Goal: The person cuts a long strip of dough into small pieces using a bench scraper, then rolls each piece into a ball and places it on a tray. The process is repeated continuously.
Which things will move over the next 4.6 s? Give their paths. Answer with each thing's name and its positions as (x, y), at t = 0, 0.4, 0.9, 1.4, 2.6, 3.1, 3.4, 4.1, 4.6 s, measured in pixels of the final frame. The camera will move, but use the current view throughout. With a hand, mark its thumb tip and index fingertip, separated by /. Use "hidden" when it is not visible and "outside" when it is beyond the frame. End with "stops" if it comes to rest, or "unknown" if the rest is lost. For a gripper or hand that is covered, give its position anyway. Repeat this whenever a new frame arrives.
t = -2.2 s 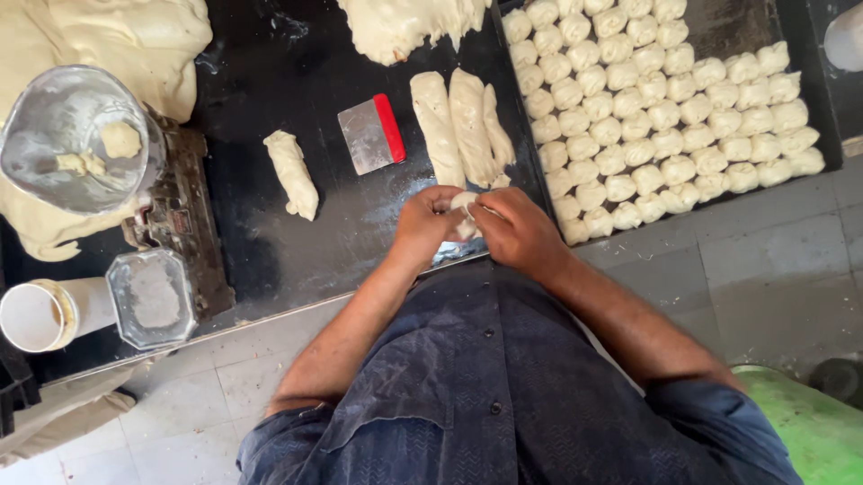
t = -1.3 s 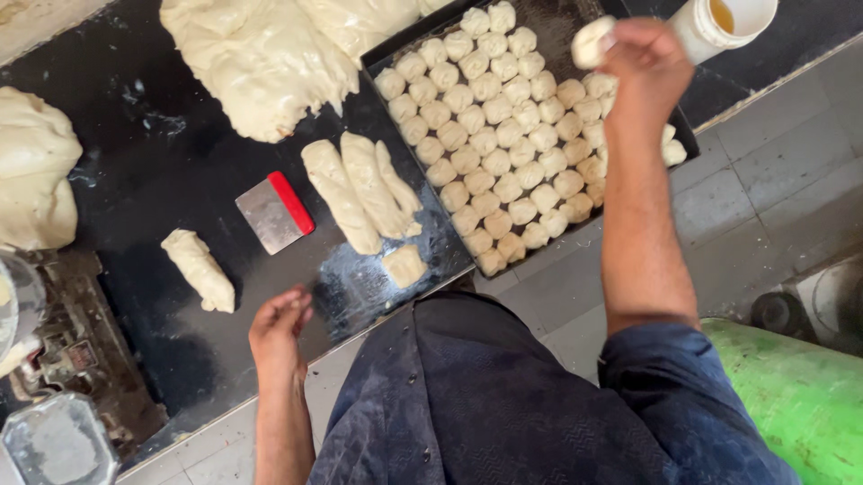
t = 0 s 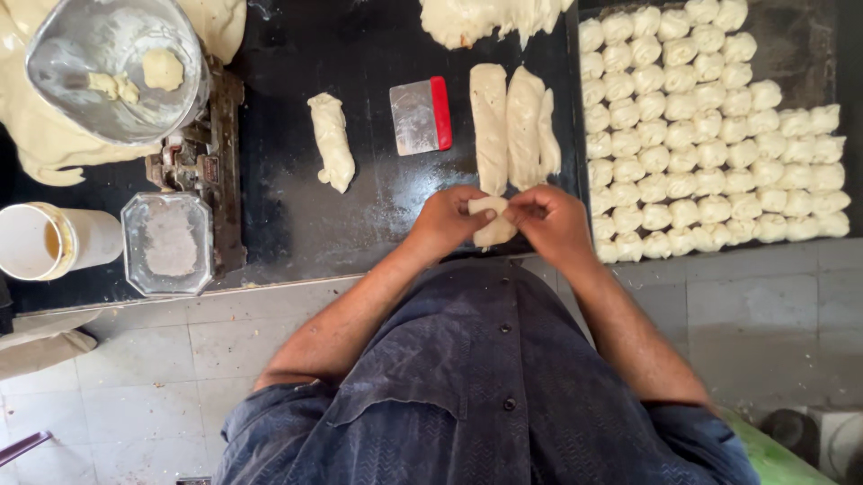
long wide dough strip: (489, 128) (489, 128) (489, 128) (489, 128) (489, 128) (489, 128) (489, 128) (509, 110) (524, 152)
small dough piece: (488, 207) (483, 206) (489, 206) (525, 278) (637, 186) (840, 99) (839, 97) (835, 91) (835, 91)
left hand: (492, 214)/(493, 201) (498, 217)/(501, 205) (503, 212)/(502, 179) (479, 194)/(471, 192) (519, 200)/(529, 183) (466, 214)/(466, 207) (446, 208)/(448, 198) (423, 198)/(425, 190) (509, 209)/(505, 172)
right hand: (506, 215)/(511, 204) (513, 206)/(518, 198) (516, 209)/(506, 195) (537, 292)/(528, 273) (654, 197)/(677, 176) outside (846, 113)/(822, 122) (494, 52)/(504, 30) (525, 159)/(527, 109)

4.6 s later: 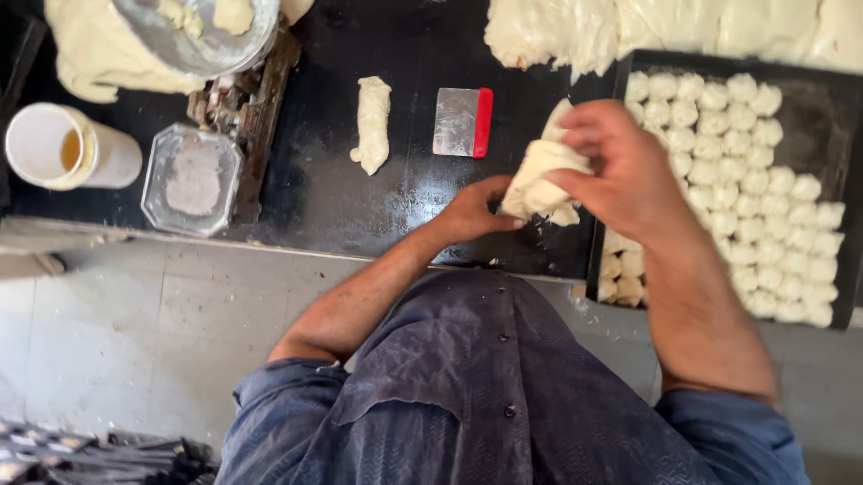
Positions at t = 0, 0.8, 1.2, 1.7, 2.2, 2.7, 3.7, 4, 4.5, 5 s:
bench scraper with red handle: (462, 123) (462, 123) (462, 123) (462, 123) (561, 104) (468, 207) (594, 226) (554, 184) (524, 137) (524, 137)
long wide dough strip: (542, 175) (531, 253) (543, 246) (557, 240) (536, 229) (536, 229) hidden hidden hidden hidden
small dough piece: hidden hidden hidden hidden hidden hidden (393, 211) (400, 215) (436, 217) (508, 207)
left hand: (519, 226)/(522, 190) (484, 265)/(477, 242) (474, 252)/(477, 234) (460, 241)/(465, 228) (390, 261)/(385, 246) (383, 254)/(378, 246) (398, 236)/(396, 227) (404, 223)/(386, 203) (438, 229)/(427, 222) (505, 214)/(507, 192)
right hand: (556, 178)/(569, 131) (568, 280)/(561, 254) (542, 278)/(530, 251) (494, 280)/(478, 251) (519, 114)/(573, 87) (473, 190)/(482, 157) (598, 205)/(611, 186) (553, 170)/(572, 147) (630, 213)/(644, 204) (569, 207)/(566, 193)

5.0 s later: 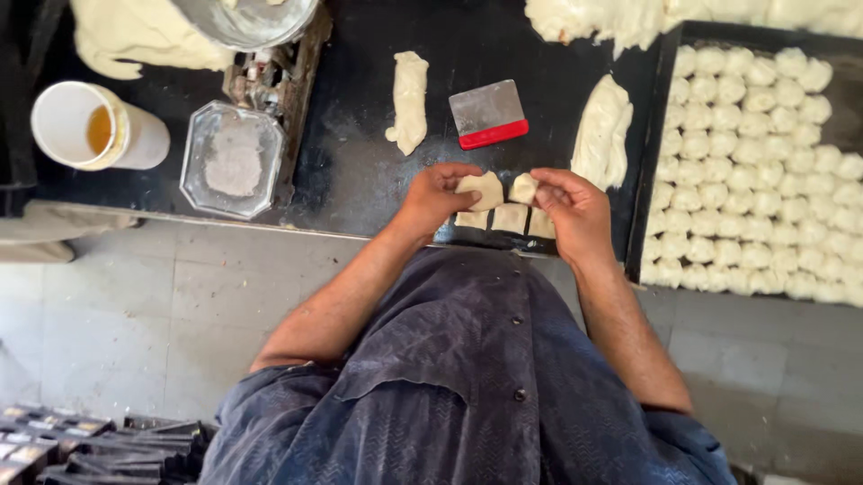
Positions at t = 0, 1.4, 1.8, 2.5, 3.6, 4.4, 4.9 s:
small dough piece: (480, 190) (485, 200) (496, 206) (495, 198) (534, 197) outside (850, 174)
left hand: (477, 197)/(480, 175) (475, 209)/(479, 180) (482, 205)/(496, 189) (490, 193)/(481, 192) (513, 206)/(536, 188) (476, 213)/(478, 207) (424, 209)/(405, 186)
right hand: (540, 190)/(537, 175) (489, 201)/(494, 176) (506, 218)/(510, 213) (501, 229)/(511, 223) (544, 208)/(557, 194) outside (619, 175)/(620, 167)

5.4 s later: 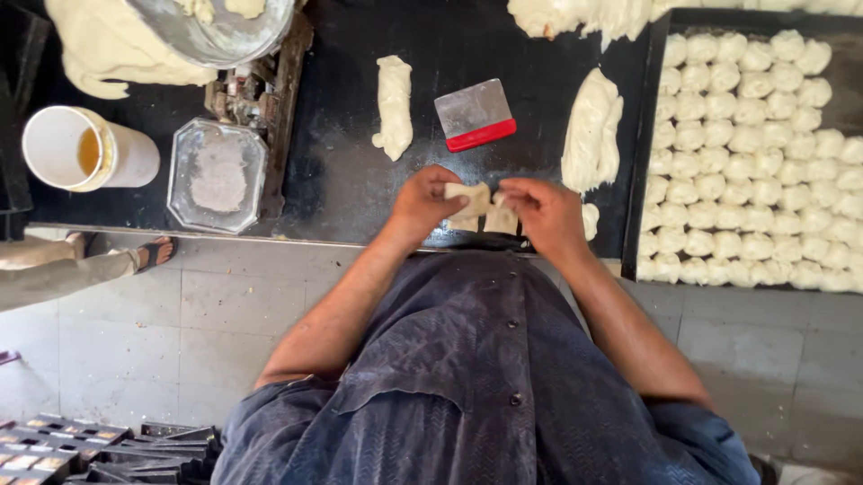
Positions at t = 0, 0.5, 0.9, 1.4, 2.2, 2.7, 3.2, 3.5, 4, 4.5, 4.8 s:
thin dough strip: (611, 135) (611, 135) (611, 135) (611, 135) (611, 135) (611, 135) (626, 145) (618, 117) (523, 94) (520, 106) (506, 108)
small dough piece: (465, 198) (487, 195) (497, 189) (524, 200) (812, 153) (796, 126) stops
small dough piece: (464, 222) (464, 222) (464, 222) (464, 222) (464, 222) (462, 219) (433, 211) (435, 211) (435, 207) (456, 197) (453, 187)
left hand: (467, 198)/(461, 182) (504, 204)/(513, 182) (518, 202)/(519, 166) (518, 206)/(534, 187) (472, 220)/(472, 214) (467, 225)/(456, 213) (438, 209)/(427, 202) (439, 208)/(430, 200) (436, 207)/(433, 193) (450, 198)/(450, 181) (452, 196)/(450, 179)
right hand: (509, 202)/(507, 184) (510, 226)/(522, 202) (523, 195)/(527, 176) (543, 217)/(554, 198) outside (626, 191)/(630, 187) (659, 155)/(666, 133) (641, 101)/(645, 69) (511, 155)/(518, 136) (517, 165)/(513, 167) (497, 190)/(496, 172)

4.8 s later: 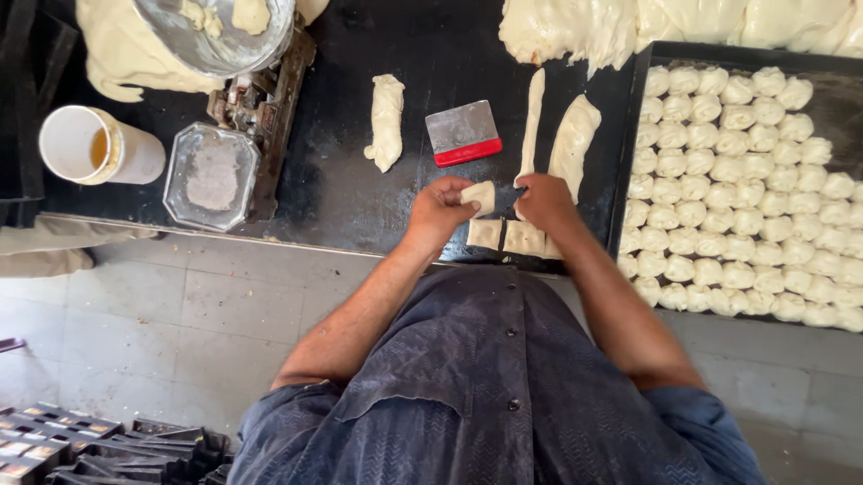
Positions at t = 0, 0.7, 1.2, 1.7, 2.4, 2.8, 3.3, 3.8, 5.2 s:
small dough piece: (477, 198) (492, 201) (501, 202) (508, 202) (474, 181) (470, 182) (507, 188) (664, 193) (840, 159)
small dough piece: (484, 234) (484, 234) (484, 234) (484, 234) (484, 234) (484, 234) (484, 234) (484, 234) (473, 201)
left hand: (477, 206)/(475, 189) (494, 206)/(490, 183) (499, 212)/(503, 178) (496, 207)/(503, 187) (469, 183)/(462, 168) (468, 180)/(462, 170) (502, 192)/(500, 183) (537, 214)/(550, 199) (471, 205)/(467, 188)
right hand: (519, 203)/(519, 185) (506, 223)/(507, 206) (513, 204)/(515, 194) (512, 219)/(520, 202) (519, 179)/(519, 175) (511, 205)/(504, 195) (522, 218)/(521, 205) (660, 203)/(682, 176) (534, 169)/(536, 165)

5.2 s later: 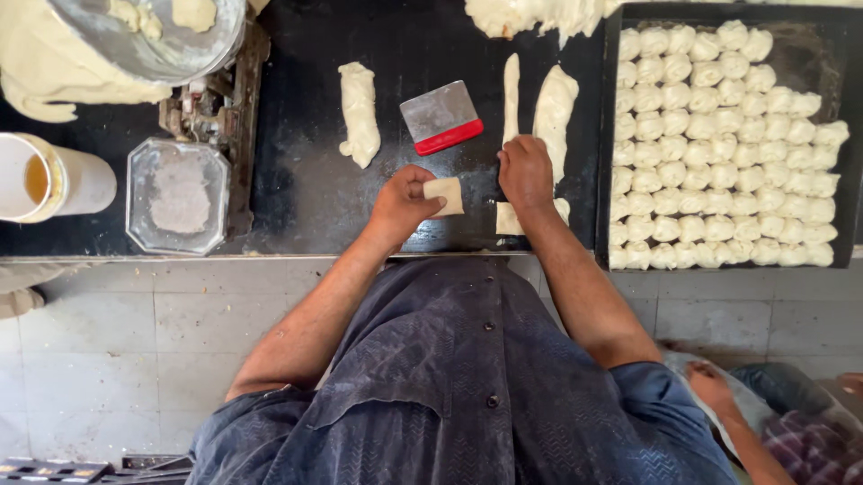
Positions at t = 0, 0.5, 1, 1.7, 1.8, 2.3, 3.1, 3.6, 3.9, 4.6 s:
small dough piece: (444, 197) (444, 189) (473, 197) (487, 204) (494, 209) (747, 154) outside hidden hidden hidden
small dough piece: (510, 218) (510, 218) (510, 218) (510, 218) (510, 218) (510, 218) (510, 218) (484, 222) (480, 209) (504, 212)
left hand: (442, 202)/(436, 183) (445, 194)/(443, 177) (477, 202)/(485, 182) (485, 212)/(492, 194) (483, 211)/(494, 192) (491, 222)/(499, 208) (470, 199)/(472, 193) (480, 223)/(484, 202) (479, 208)/(487, 194) (494, 236)/(496, 195)
right hand: (504, 155)/(506, 151) (485, 188)/(474, 180) (475, 240)/(481, 206) (479, 240)/(494, 218) (499, 232)/(499, 219) (735, 165)/(776, 147) (568, 199)/(567, 192) (505, 206)/(504, 199) (487, 227)/(496, 211) (492, 214)/(501, 204)

